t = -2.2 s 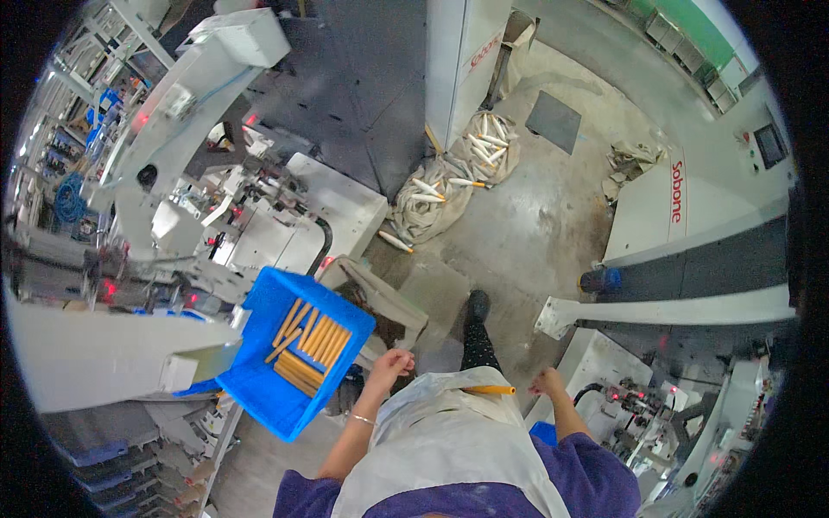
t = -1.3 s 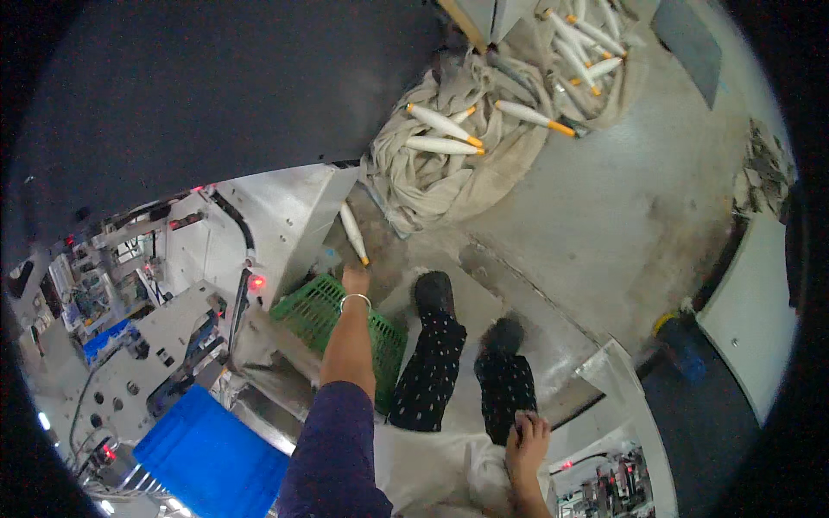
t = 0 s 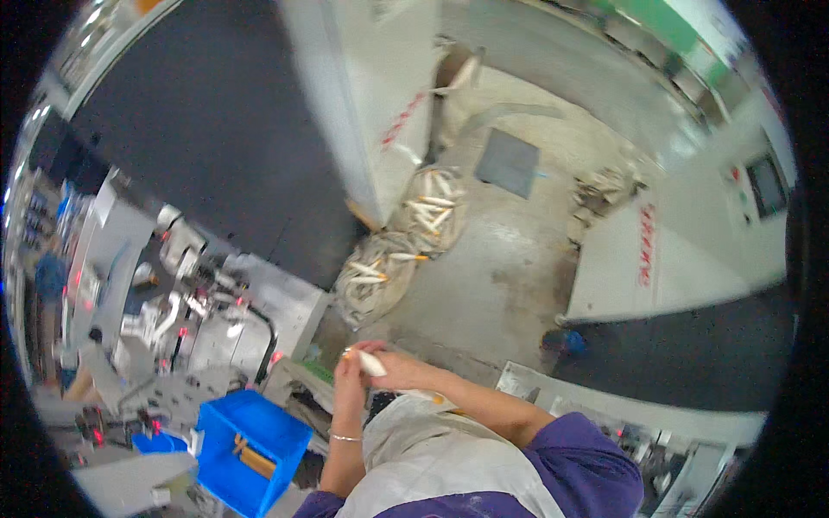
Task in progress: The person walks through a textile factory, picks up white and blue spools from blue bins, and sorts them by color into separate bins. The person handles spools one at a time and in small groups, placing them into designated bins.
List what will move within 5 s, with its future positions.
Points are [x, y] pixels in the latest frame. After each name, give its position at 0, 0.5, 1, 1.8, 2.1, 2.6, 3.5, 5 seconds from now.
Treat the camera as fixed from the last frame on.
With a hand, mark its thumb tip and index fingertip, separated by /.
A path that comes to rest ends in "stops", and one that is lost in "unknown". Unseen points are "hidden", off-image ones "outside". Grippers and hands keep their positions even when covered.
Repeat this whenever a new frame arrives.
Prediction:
white yarn spool with orange tip: [368, 363] [300, 368] [230, 401] hidden hidden hidden hidden hidden
left hand: [351, 352]/[370, 346] [223, 353]/[242, 339] [218, 359]/[219, 368] unknown
right hand: [368, 381]/[374, 368] [587, 310]/[581, 305] [383, 395]/[370, 389] [483, 265]/[483, 278] [453, 291]/[452, 297] [448, 249]/[429, 247] [610, 272]/[611, 274] [597, 99]/[597, 100]

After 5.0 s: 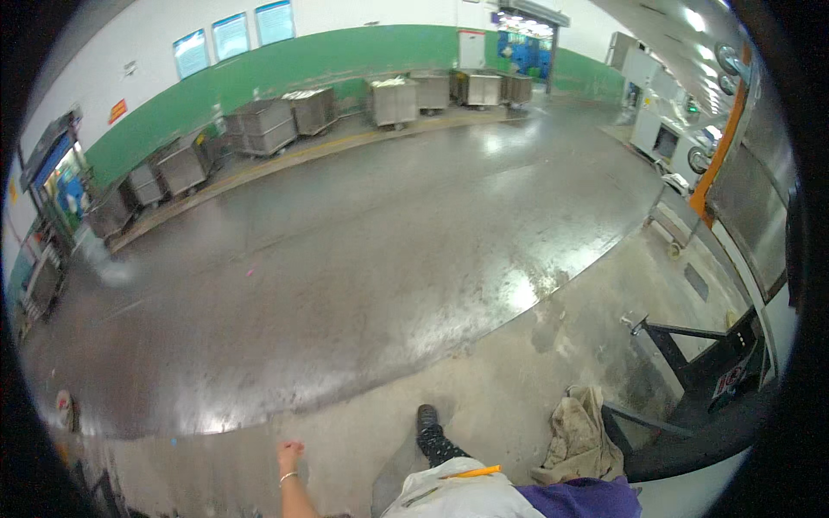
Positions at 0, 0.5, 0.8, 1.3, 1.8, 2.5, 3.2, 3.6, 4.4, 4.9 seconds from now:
left hand: [295, 447]/[297, 450] [354, 322]/[354, 326] [340, 266]/[339, 271] [337, 192]/[336, 197] [305, 231]/[305, 234] [296, 257]/[300, 258] [292, 246]/[295, 247] [316, 262]/[318, 269] [309, 256]/[314, 258] [311, 256]/[315, 259]
right hand: [541, 474]/[544, 481] [412, 302]/[411, 306] [389, 277]/[392, 287] [432, 285]/[433, 288] [362, 142]/[361, 148] [293, 60]/[278, 73] [302, 68]/[283, 69] [294, 71]/[280, 74] [301, 64]/[285, 63] [304, 65]/[290, 63]

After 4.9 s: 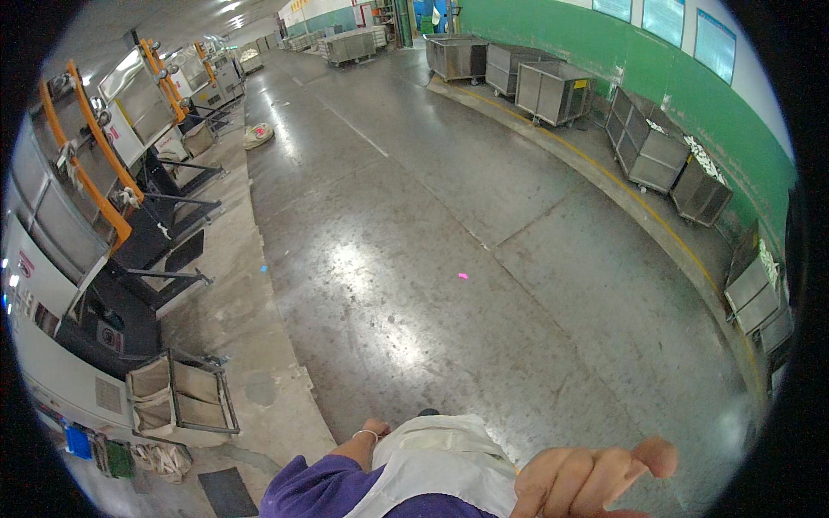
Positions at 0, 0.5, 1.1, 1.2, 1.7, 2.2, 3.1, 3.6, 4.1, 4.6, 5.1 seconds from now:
left hand: [388, 427]/[388, 432] [391, 428]/[390, 433] [393, 429]/[393, 434] [392, 432]/[390, 436] [392, 431]/[387, 432] [394, 430]/[391, 433] [391, 437]/[386, 436] [388, 439]/[385, 439] [402, 409]/[399, 412] [533, 378]/[541, 370] [504, 354]/[502, 360]
right hand: outside/[676, 462] outside/[671, 456] [676, 492]/[668, 425] [681, 484]/[671, 418] outside/[680, 478] unknown

